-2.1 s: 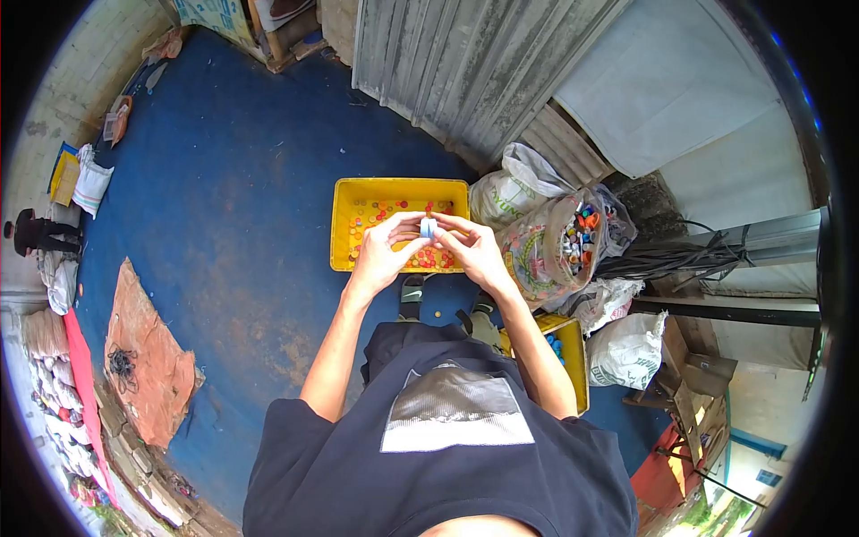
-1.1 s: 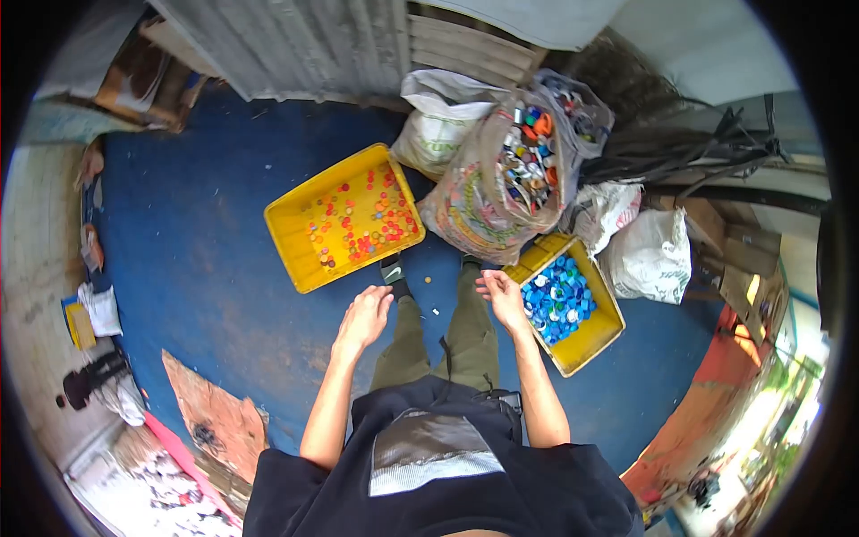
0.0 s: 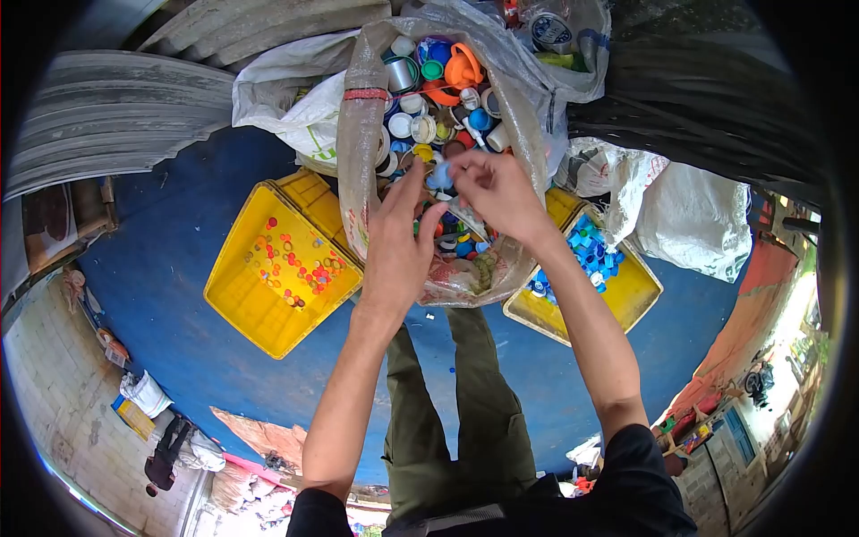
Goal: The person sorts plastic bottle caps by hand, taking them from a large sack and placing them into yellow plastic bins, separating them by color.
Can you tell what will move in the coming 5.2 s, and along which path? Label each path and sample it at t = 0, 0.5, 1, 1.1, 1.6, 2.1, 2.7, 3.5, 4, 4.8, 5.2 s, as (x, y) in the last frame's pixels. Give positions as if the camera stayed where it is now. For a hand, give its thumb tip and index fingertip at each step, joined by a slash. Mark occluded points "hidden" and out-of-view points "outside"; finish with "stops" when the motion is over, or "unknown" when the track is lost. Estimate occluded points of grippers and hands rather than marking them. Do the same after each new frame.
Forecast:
pale blue bottle cap: (440, 176) (397, 221) (405, 234) (419, 234) (410, 253) (394, 455) outside outside hidden hidden hidden
pale blue bottle cap: hidden hidden (466, 173) (457, 222) (425, 251) (410, 432) outside outside hidden hidden hidden
left hand: (438, 204)/(427, 178) (425, 240)/(398, 200) (438, 250)/(413, 216) (448, 253)/(424, 217) (433, 269)/(417, 238) (413, 449)/(406, 428) outside outside outside outside outside
right hand: (450, 178)/(446, 175) (407, 147)/(417, 154) (472, 176)/(472, 178) (467, 218)/(464, 219) (443, 233)/(435, 231) (416, 437)/(411, 415) outside outside (640, 528)/(664, 507) (569, 461)/(580, 449) (508, 460)/(516, 442)

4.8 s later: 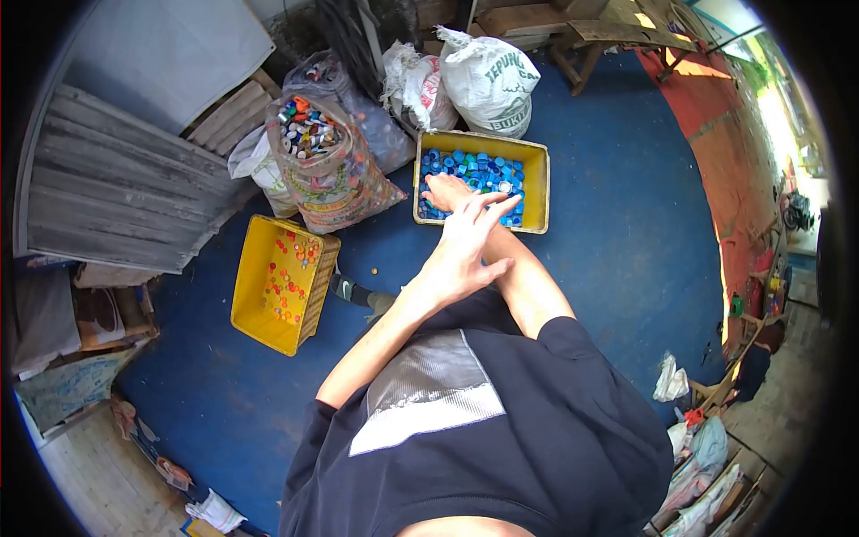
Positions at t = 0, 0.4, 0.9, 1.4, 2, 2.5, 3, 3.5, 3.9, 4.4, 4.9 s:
left hand: (509, 265)/(518, 199) (378, 273)/(361, 208) (279, 321)/(246, 267) (265, 217)/(243, 168) (287, 121)/(271, 89) (292, 151)/(293, 148) (287, 167)/(288, 165) (295, 160)/(297, 152) (300, 166)/(303, 158) stops
right hand: (426, 194)/(433, 187) (377, 213)/(377, 202) (336, 230)/(336, 218) (326, 203)/(326, 192) (314, 153)/(312, 147) (317, 148)/(319, 146) (318, 154)/(321, 155) (328, 151)/(329, 152) (323, 146)/(327, 146) (327, 159)/(328, 158) (316, 150)/(316, 149)

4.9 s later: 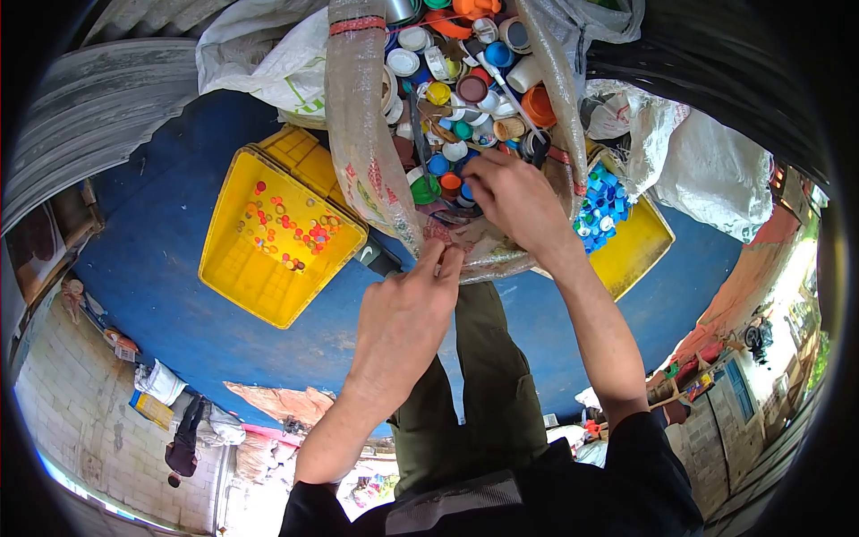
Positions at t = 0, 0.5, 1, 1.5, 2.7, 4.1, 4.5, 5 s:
blue bottle cap: (438, 164) (439, 165) (465, 244) (410, 232) (467, 221) outside outside outside
blue bottle cap: hidden hidden hidden hidden (493, 208) outside outside outside
left hand: (431, 287)/(444, 254) (434, 272)/(436, 245) (470, 259)/(466, 213) (423, 243)/(403, 208) (465, 243)/(460, 200) outside outside outside
right hand: (476, 188)/(471, 175) (449, 176)/(452, 169) (474, 226)/(461, 231) (443, 174)/(438, 163) (503, 228)/(501, 217) outside outside outside

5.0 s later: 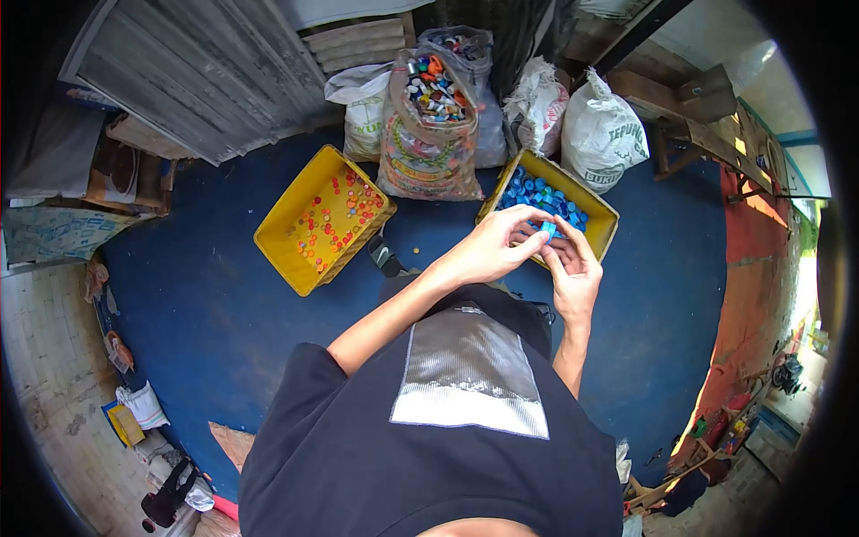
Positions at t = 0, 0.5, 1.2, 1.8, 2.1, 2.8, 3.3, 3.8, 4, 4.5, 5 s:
blue bottle cap: (545, 231) (676, 248) hidden hidden hidden hidden hidden hidden hidden hidden hidden
blue bottle cap: (552, 231) (679, 253) hidden hidden hidden hidden hidden hidden hidden hidden hidden
left hand: (546, 239)/(553, 222) (679, 256)/(679, 238) (662, 221)/(665, 203) (619, 204)/(618, 206) (504, 186)/(508, 174) (378, 168)/(389, 159) (300, 195)/(295, 180) (307, 229)/(310, 230) (333, 240)/(334, 240) (353, 244)/(345, 242) (342, 237)/(339, 240)
right hand: (538, 251)/(555, 217) (671, 262)/(682, 242) (680, 262)/(688, 250) (656, 226)/(648, 215) (560, 165)/(546, 156) (409, 151)/(404, 148) (312, 167)/(312, 167) (324, 199)/(327, 201) (346, 206)/(349, 203) (348, 215)/(348, 211) (351, 185)/(360, 179)

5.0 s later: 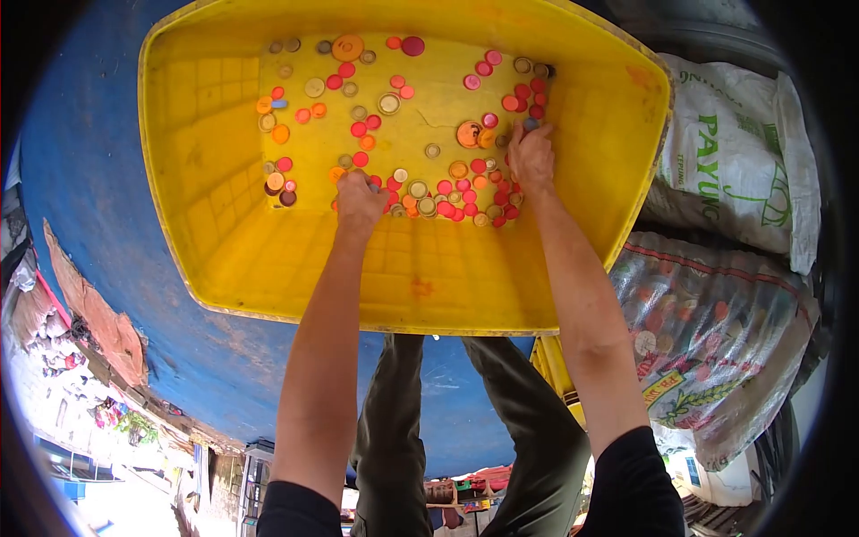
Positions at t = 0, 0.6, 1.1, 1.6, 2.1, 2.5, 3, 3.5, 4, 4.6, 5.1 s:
light blue bottle cap: (372, 185) (355, 190) (328, 199) hidden hidden hidden outside outside outside hidden hidden
light blue bottle cap: hidden (487, 136) (505, 255) hidden hidden hidden hidden outside outside hidden hidden
light blue bottle cap: (530, 125) (498, 148) (501, 258) outside hidden hidden outside outside outside hidden hidden
light blue bottle cap: (279, 103) (278, 104) (367, 190) hidden hidden hidden outside outside outside hidden hidden
left hand: (382, 190)/(370, 188) (286, 102)/(270, 107) (387, 200)/(350, 212) unknown
right hand: (519, 124)/(539, 132) (487, 130)/(497, 139) (511, 234)/(489, 245) unknown

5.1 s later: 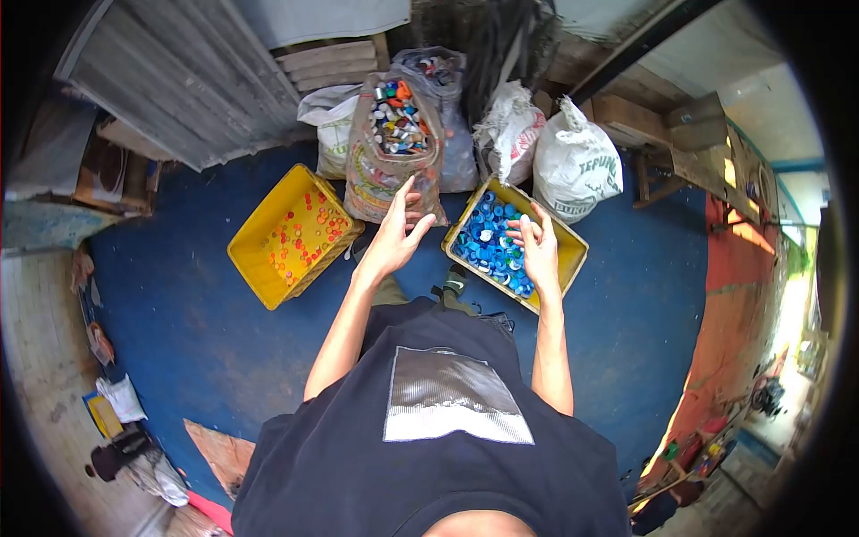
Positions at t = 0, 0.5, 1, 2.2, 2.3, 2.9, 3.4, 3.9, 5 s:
sky blue bottle cap: hidden hidden hidden hidden hidden (387, 140) (401, 151) (378, 152) (348, 202)
turquoise bottle cap: hidden hidden hidden hidden hidden (393, 142) (406, 150) (382, 151) (351, 201)
left hand: (435, 220)/(411, 177) (368, 164)/(373, 158) (407, 150)/(409, 149) (391, 154)/(388, 152) (391, 149)/(389, 148) (394, 142)/(388, 139) (405, 150)/(401, 142) (387, 155)/(377, 148) (355, 203)/(348, 198)
right hand: (525, 218)/(531, 204) (405, 167)/(422, 160) (416, 129)/(417, 128) (417, 144)/(421, 145) (417, 143)/(423, 145) (394, 140)/(392, 142) (408, 157)/(403, 154) (401, 149)/(399, 148) (392, 156)/(393, 147)

